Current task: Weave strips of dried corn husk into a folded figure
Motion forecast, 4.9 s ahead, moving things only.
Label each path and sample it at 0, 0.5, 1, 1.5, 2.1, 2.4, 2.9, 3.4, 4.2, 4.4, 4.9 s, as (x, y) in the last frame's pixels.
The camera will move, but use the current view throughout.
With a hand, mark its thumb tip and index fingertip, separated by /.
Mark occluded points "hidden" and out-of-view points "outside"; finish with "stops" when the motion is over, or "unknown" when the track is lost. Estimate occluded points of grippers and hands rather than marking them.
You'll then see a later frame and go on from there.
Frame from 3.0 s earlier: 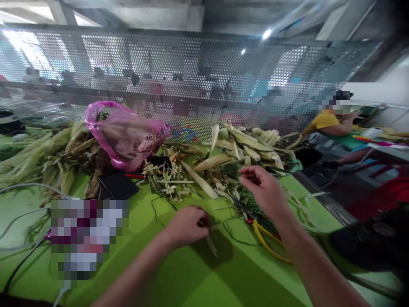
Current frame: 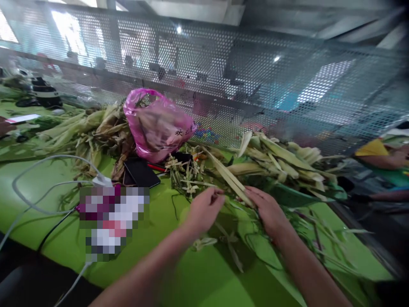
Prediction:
long pointed corn husk: (230, 179) (221, 167) (226, 179) (228, 178) (227, 176) (228, 174) (231, 178) (240, 174) (231, 173) (234, 173) (236, 172)
left hand: (225, 198)/(225, 197) (238, 189)/(233, 181) (230, 191)/(227, 180) (231, 187)/(229, 183) (231, 187)/(229, 183) (232, 189)/(231, 184) (231, 190)/(230, 187) (221, 184)/(218, 175) (234, 193)/(237, 194) (231, 195)/(232, 199) (233, 194)/(229, 195)
right hand: (243, 191)/(237, 189) (239, 196)/(237, 188) (241, 194)/(236, 189) (243, 194)/(240, 187) (244, 194)/(243, 191) (238, 196)/(241, 191) (244, 193)/(245, 197) (250, 191)/(250, 187) (243, 193)/(240, 193) (238, 195)/(237, 193) (238, 196)/(236, 195)

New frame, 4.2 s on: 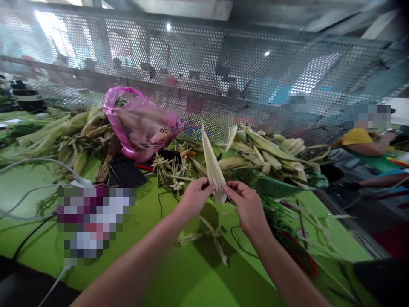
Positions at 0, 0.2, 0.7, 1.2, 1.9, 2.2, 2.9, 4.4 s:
long pointed corn husk: (213, 167) (216, 167) (218, 166) (218, 168) (218, 167) (216, 168) (216, 168) (374, 166)
left hand: (217, 186)/(220, 187) (214, 188)/(216, 192) (215, 187)/(213, 189) (217, 188)/(215, 188) (216, 190)/(215, 189) (214, 190)/(215, 190) (212, 191)/(210, 192) (198, 177)/(195, 176)
right hand: (224, 185)/(223, 186) (220, 187)/(220, 186) (219, 188)/(219, 188) (219, 190)/(218, 189) (218, 191)/(218, 192) (215, 192)/(217, 192) (214, 193)/(214, 193) (295, 181)/(293, 182)

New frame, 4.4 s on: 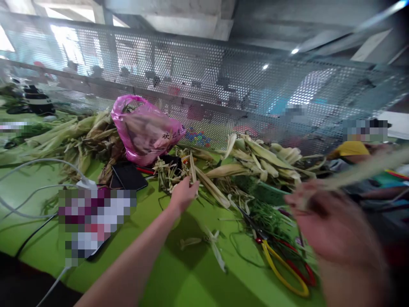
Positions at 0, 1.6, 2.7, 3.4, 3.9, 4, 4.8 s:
long pointed corn husk: (355, 174) (205, 177) (198, 173) (209, 177) (209, 178) (207, 178) (213, 175)
left hand: (197, 182)/(194, 181) (214, 192)/(210, 191) (209, 188)/(204, 189) (221, 198)/(215, 195) (220, 206)/(218, 198) stops
right hand: (287, 187)/(286, 188) (217, 202)/(218, 197) (240, 204)/(240, 198) (217, 207)/(220, 208) (218, 208)/(222, 207) stops

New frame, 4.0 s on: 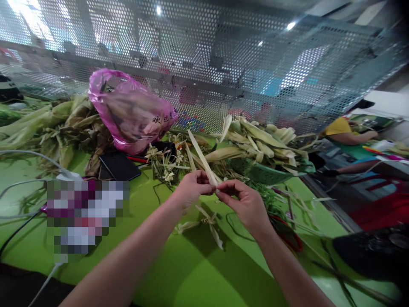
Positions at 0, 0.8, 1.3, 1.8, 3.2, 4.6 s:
long pointed corn husk: (204, 162) (210, 159) (213, 159) (218, 159) (218, 157) (213, 164)
left hand: (218, 189)/(215, 181) (219, 189)/(213, 182) (218, 193)/(216, 181) (219, 191)/(218, 189) (222, 189)/(217, 190) (226, 189)/(220, 191)
right hand: (217, 192)/(219, 189) (218, 190)/(220, 192) (220, 188)/(223, 189) (219, 188)/(222, 191) (222, 187)/(223, 189) (225, 187)/(226, 187)

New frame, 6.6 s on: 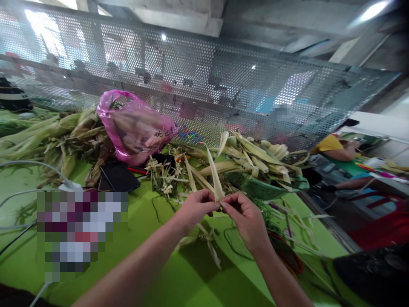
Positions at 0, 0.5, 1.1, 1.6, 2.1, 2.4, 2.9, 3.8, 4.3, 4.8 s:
long pointed corn husk: (215, 180) (211, 181) (212, 183) (212, 182) (215, 182) (220, 183) (221, 183) (232, 189) (230, 190) (226, 186)
left hand: (222, 204)/(217, 205) (218, 202)/(214, 204) (219, 200)/(216, 205) (218, 202)/(213, 202) (218, 200)/(215, 203) (217, 200)/(214, 203) (217, 202)/(212, 203) (218, 197)/(215, 199) (217, 196)/(213, 198) (217, 193)/(209, 194)
right hand: (221, 201)/(223, 204) (221, 203)/(220, 203) (223, 202)/(223, 199) (221, 203)/(221, 203) (223, 198)/(223, 195) (220, 201)/(221, 203) (218, 203)/(220, 206) (221, 199)/(216, 199) (222, 197)/(216, 198) (222, 197)/(217, 195)

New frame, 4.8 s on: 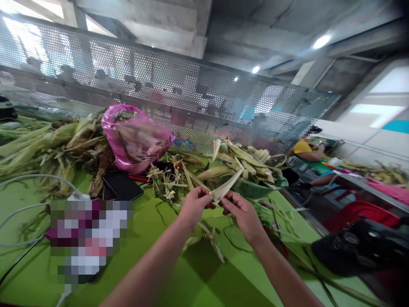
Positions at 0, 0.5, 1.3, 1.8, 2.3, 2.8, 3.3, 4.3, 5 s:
long pointed corn husk: (224, 188) (223, 188) (225, 185) (226, 187) (218, 184) (213, 179) (211, 179) (217, 182) (203, 195)
yellow-handled scissors: hidden hidden hidden hidden (254, 237) (258, 234) (255, 235) (235, 227) (234, 222)
left hand: (217, 195)/(210, 196) (217, 196)/(209, 199) (220, 193)/(213, 196) (220, 192)/(214, 196) (214, 190)/(210, 192) (209, 185)/(204, 189) (209, 184)/(204, 188) (213, 187)/(207, 192) (209, 185)/(203, 191)
right hand: (222, 198)/(217, 197) (215, 197)/(216, 196) (217, 195)/(215, 197) (219, 195)/(215, 194) (269, 243)/(262, 235) (264, 242)/(255, 223) (245, 239)/(240, 217) (222, 225)/(219, 211) (223, 220)/(223, 210)

